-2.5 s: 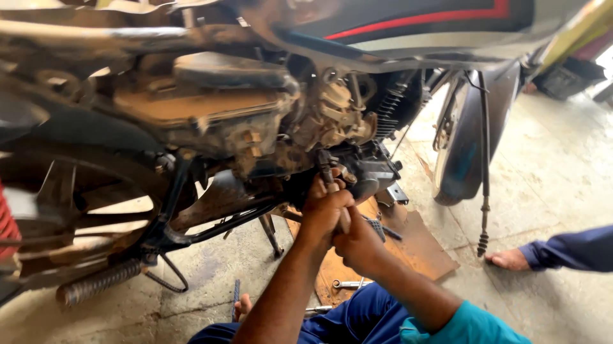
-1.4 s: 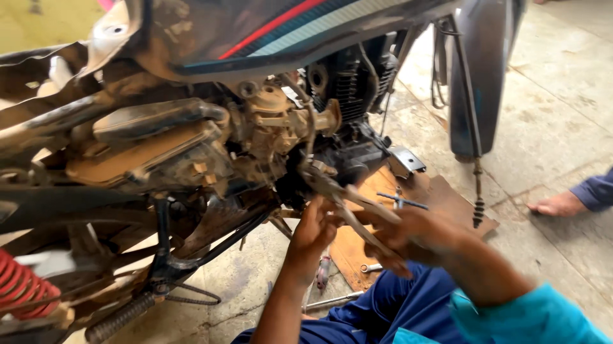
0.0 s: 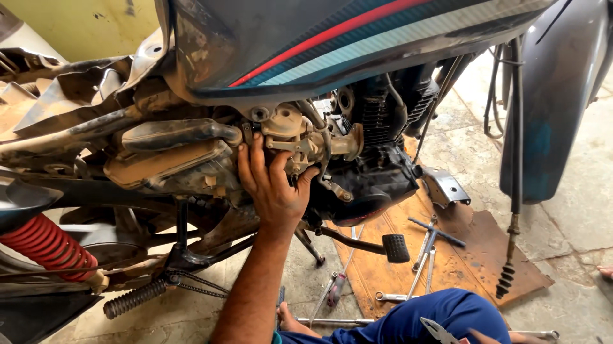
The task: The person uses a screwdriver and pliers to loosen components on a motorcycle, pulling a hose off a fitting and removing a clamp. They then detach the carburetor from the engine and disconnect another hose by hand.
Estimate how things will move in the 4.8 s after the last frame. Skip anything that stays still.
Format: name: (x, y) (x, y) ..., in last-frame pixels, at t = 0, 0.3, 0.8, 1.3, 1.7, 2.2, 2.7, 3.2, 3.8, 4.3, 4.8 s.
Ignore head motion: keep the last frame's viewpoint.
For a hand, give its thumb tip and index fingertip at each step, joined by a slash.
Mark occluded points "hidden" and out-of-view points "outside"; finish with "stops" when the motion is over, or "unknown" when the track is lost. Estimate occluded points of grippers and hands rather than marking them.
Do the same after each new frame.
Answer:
dusty metal carburetor: (295, 140) (297, 136) (292, 137) (296, 134) (298, 136) (300, 133) (302, 128) (304, 134) (302, 138) (306, 135) (292, 136)
grey rubber fuel hose: (326, 141) (326, 141) (316, 115) (318, 110) (326, 109) (339, 94) (345, 147) stops
left hand: (318, 166)/(285, 149) (318, 168)/(286, 147) (312, 164)/(286, 145) (305, 160)/(289, 146) (304, 163)/(291, 151) (305, 163)/(293, 150) (267, 150)/(228, 105) (270, 144)/(231, 107) (260, 148)/(222, 115) (259, 144)/(228, 114) (314, 201)/(285, 176)
right hand: outside/(424, 326) (362, 236)/(359, 223) (310, 130)/(326, 111) (323, 120)/(333, 116) (331, 116)/(341, 114) (343, 101)/(350, 106) (321, 155)/(349, 103) (324, 165)/(361, 98) (322, 179)/(334, 133) (346, 168)/(355, 109) (349, 174)/(363, 107)

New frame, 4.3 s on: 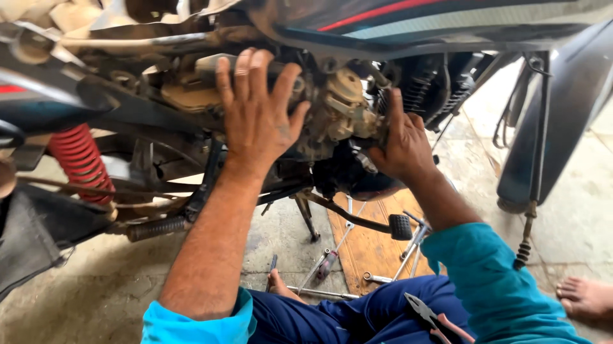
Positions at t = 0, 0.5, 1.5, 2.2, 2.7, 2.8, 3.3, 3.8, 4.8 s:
dusty metal carburetor: (347, 107) (337, 104) (322, 126) (313, 124) (325, 117) (324, 118) (326, 120) stops
left hand: (308, 105)/(293, 67) (356, 163)/(337, 133) (349, 142)/(354, 138) (359, 135)/(357, 126) (367, 136)/(363, 127) (364, 137)/(359, 130) (350, 140)/(358, 128) (351, 134)/(361, 131) (354, 132)/(363, 125)
right hand: (375, 145)/(400, 89) (380, 149)/(408, 88) (406, 162)/(398, 156) (341, 117)/(336, 122) (359, 124)/(351, 119) (358, 126)/(350, 120) (391, 122)/(369, 114) (385, 146)/(384, 131) (386, 149)/(385, 134)

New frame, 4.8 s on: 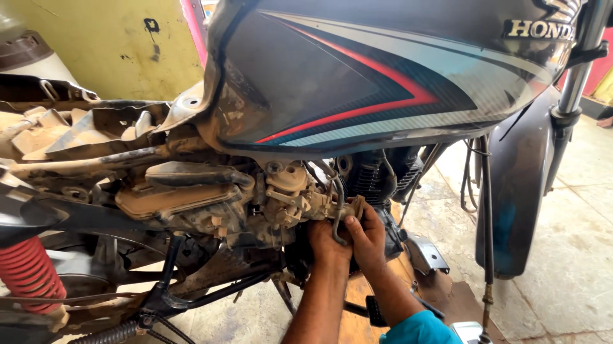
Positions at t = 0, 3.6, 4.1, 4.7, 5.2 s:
red-handled pliers: hidden (361, 235) (351, 219) (346, 230) (346, 238)
dusty metal carburetor: (295, 194) (277, 238) (275, 234) (272, 229) (276, 218)
left hand: (320, 201)/(328, 194) (332, 255)/(320, 245) unknown
right hand: (349, 217)/(349, 201) (377, 241)/(391, 220) (358, 234)/(355, 226) (354, 241)/(356, 224) (359, 253)/(354, 218)

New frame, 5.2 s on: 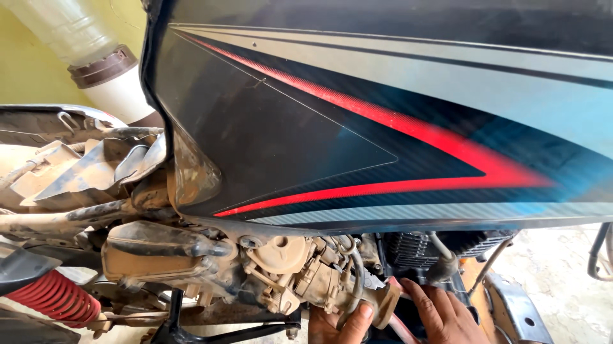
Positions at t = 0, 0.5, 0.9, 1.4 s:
red-handled pliers: (394, 302) (404, 303) (404, 302) (406, 312)
left hand: (362, 311)/(345, 273) (370, 308)/(356, 272) (374, 303)/(353, 270) (368, 307)/(350, 277)
right hand: (412, 325)/(407, 276) (415, 322)/(416, 275) (427, 323)/(425, 281) (441, 332)/(428, 288)

